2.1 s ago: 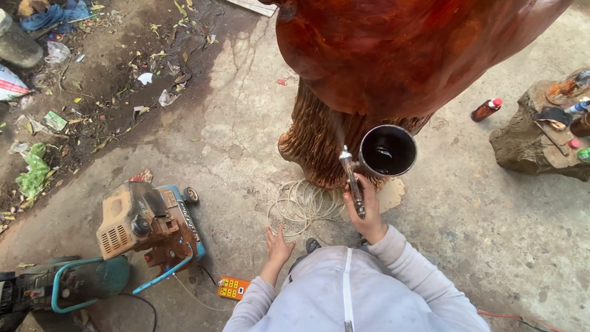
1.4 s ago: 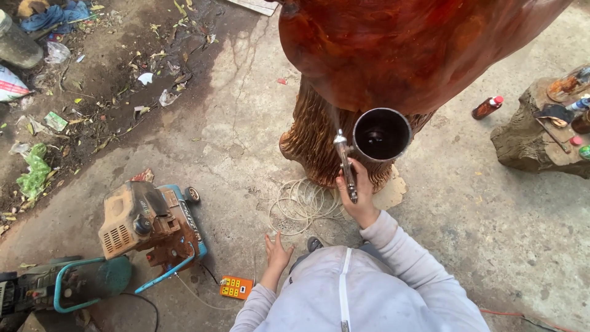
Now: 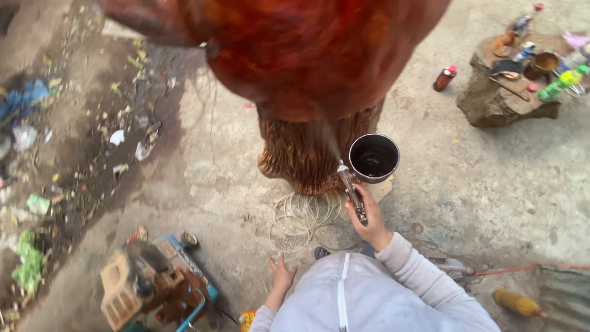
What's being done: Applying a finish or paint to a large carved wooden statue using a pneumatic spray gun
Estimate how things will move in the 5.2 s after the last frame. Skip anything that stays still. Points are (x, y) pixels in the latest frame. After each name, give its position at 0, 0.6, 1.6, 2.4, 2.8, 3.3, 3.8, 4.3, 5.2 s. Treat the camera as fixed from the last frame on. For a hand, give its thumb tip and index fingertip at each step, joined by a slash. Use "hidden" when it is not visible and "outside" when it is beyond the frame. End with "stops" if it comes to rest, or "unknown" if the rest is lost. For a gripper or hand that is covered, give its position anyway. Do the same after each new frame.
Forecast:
metal spray gun with black paint cup: (360, 175) (406, 164) (500, 112) (470, 125) (464, 119) (486, 94) (549, 44) (463, 45) outside
left hand: (300, 263)/(282, 248) (321, 256)/(303, 239) (354, 251)/(332, 237) (363, 253)/(340, 243) (356, 255)/(333, 245) (335, 253)/(311, 241) (327, 252)/(306, 241) (322, 250)/(301, 242) (311, 252)/(291, 244)
right hand: (347, 205)/(353, 186) (393, 198)/(395, 178) (476, 150)/(480, 133) (455, 159)/(457, 139) (460, 160)/(459, 135) (459, 145)/(468, 116) (491, 108)/(504, 77) (427, 118)/(437, 83) (366, 16)/outside

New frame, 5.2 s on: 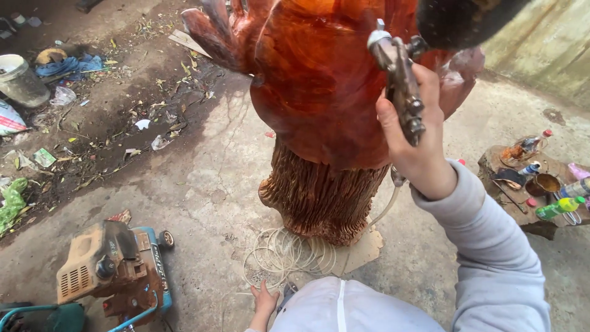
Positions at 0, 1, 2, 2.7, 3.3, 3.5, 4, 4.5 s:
metal spray gun with black paint cup: (417, 55) (279, 112) (434, 207) (515, 184) (520, 179) (570, 180) (489, 200) (497, 225)
left hand: (281, 289)/(264, 275) (262, 294)/(244, 283) (295, 283)/(283, 260) (332, 302)/(315, 279) (330, 304)/(312, 283) (333, 306)/(312, 285) (333, 307)/(313, 287) (341, 298)/(324, 275)
right hand: (380, 98)/(398, 71) (273, 164)/(280, 145) (422, 247)/(427, 222) (494, 226)/(503, 203) (495, 216)/(503, 195) (530, 213)/(540, 193) (481, 234)/(479, 216) (473, 251)/(474, 228)

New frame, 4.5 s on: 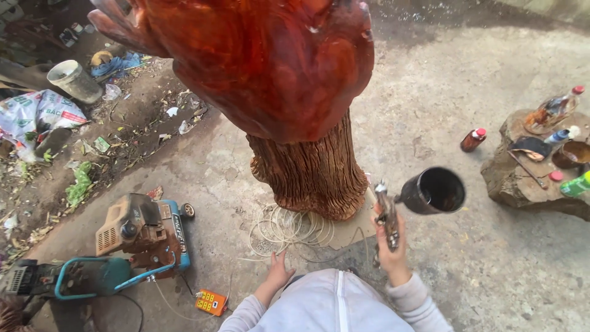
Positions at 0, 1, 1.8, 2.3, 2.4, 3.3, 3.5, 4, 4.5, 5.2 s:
metal spray gun with black paint cup: (407, 201) (289, 186) (232, 154) (227, 154) (221, 157) (233, 154) (228, 151) (247, 160) (263, 150) (232, 58)
left hand: (298, 268)/(286, 247) (293, 291)/(286, 264) (256, 289)/(248, 273) (255, 291)/(248, 276) (255, 290)/(248, 276) (255, 288)/(248, 274) (258, 287)/(250, 273) (258, 288)/(251, 273) (266, 280)/(261, 265) (286, 266)/(277, 252)
right hand: (378, 226)/(386, 204) (272, 223)/(272, 200) (218, 190)/(228, 167) (212, 190)/(220, 172) (208, 193)/(216, 173) (218, 186)/(222, 169) (214, 183)/(216, 165) (233, 193)/(235, 176) (244, 196)/(253, 169) (223, 101)/(223, 63)

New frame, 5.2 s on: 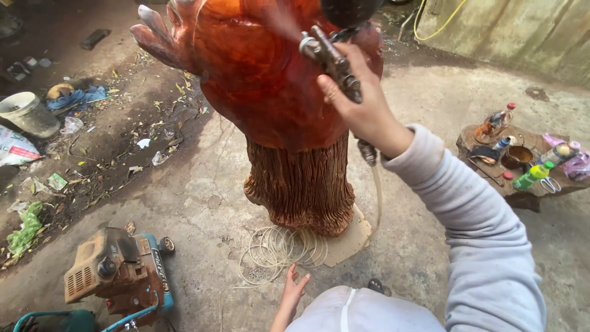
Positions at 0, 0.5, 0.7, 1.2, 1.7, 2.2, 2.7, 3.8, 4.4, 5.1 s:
metal spray gun with black paint cup: (336, 46) (451, 86) (418, 187) (438, 233) (508, 223) (513, 155) (469, 90) (423, 114) (422, 124) (416, 107)
left hand: (309, 272)/(295, 262) (329, 268)/(313, 255) (353, 262)/(338, 243) (424, 260)/(410, 231) (428, 249)/(415, 226) (445, 209)/(431, 194) (395, 206)/(377, 202) (444, 217)/(424, 225) (462, 231)/(448, 243) (413, 152)/(412, 153)
right hand: (320, 83)/(325, 51) (413, 132)/(428, 104) (403, 212)/(405, 197) (426, 255)/(428, 241) (490, 240)/(500, 225) (509, 180)/(507, 163) (485, 114)/(468, 101) (441, 124)/(425, 120) (441, 133)/(427, 129) (434, 117)/(419, 112)

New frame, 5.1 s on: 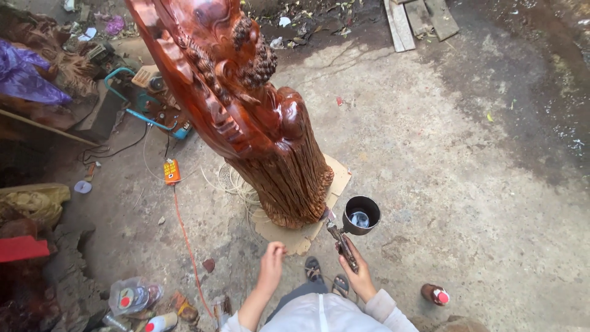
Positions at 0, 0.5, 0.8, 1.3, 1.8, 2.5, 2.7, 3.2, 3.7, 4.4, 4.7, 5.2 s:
metal spray gun with black paint cup: (349, 229) (325, 196) (316, 176) (315, 196) (314, 203) (362, 180) (369, 175) (403, 165) (424, 144) (391, 126) (392, 124) (389, 120)
left hand: (281, 249)/(286, 249) (333, 227)/(323, 196) (338, 199)/(308, 179) (345, 191)/(334, 193) (343, 194)/(331, 203) (372, 153)/(364, 175) (378, 149)/(371, 169) (405, 137)/(401, 160) (421, 119)/(421, 141) (389, 103)/(389, 123) (389, 102)/(390, 121) (384, 97)/(386, 118)
right hand: (341, 257)/(345, 237) (312, 223)/(318, 196) (321, 200)/(309, 180) (251, 39)/(232, 1) (206, 23)/(178, 6) outside outside (239, 27)/outside (255, 39)/(234, 28) (302, 36)/(285, 43) (240, 14)/(214, 9) (245, 26)/(220, 20)

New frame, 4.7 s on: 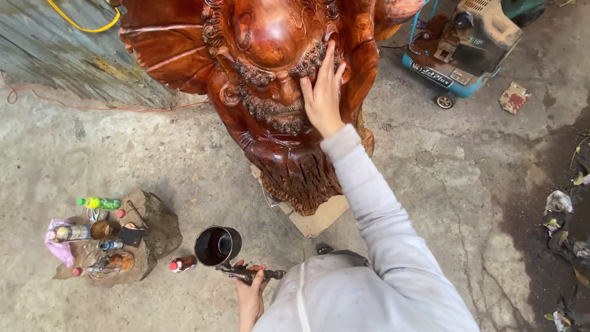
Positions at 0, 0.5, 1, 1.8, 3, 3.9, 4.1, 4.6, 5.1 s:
metal spray gun with black paint cup: (230, 259) (230, 256) (235, 255) (238, 246) (241, 240) (329, 211) (417, 218) (500, 272) (468, 240)
left hand: (261, 270)/(242, 263) (264, 266)/(245, 258) (266, 266)/(248, 258) (269, 258)/(249, 250) (269, 254)/(251, 244) (347, 261)/(323, 211) (358, 237)/(354, 204) (410, 267)/(419, 268) (392, 244)/(398, 239)
right hand: (304, 76)/(332, 43) (302, 86)/(329, 55) (297, 86)/(327, 54) (297, 87)/(328, 49) (319, 102)/(318, 79) (319, 236)/(319, 213) (369, 238)/(383, 219) (434, 263)/(447, 252) (406, 233)/(425, 219)

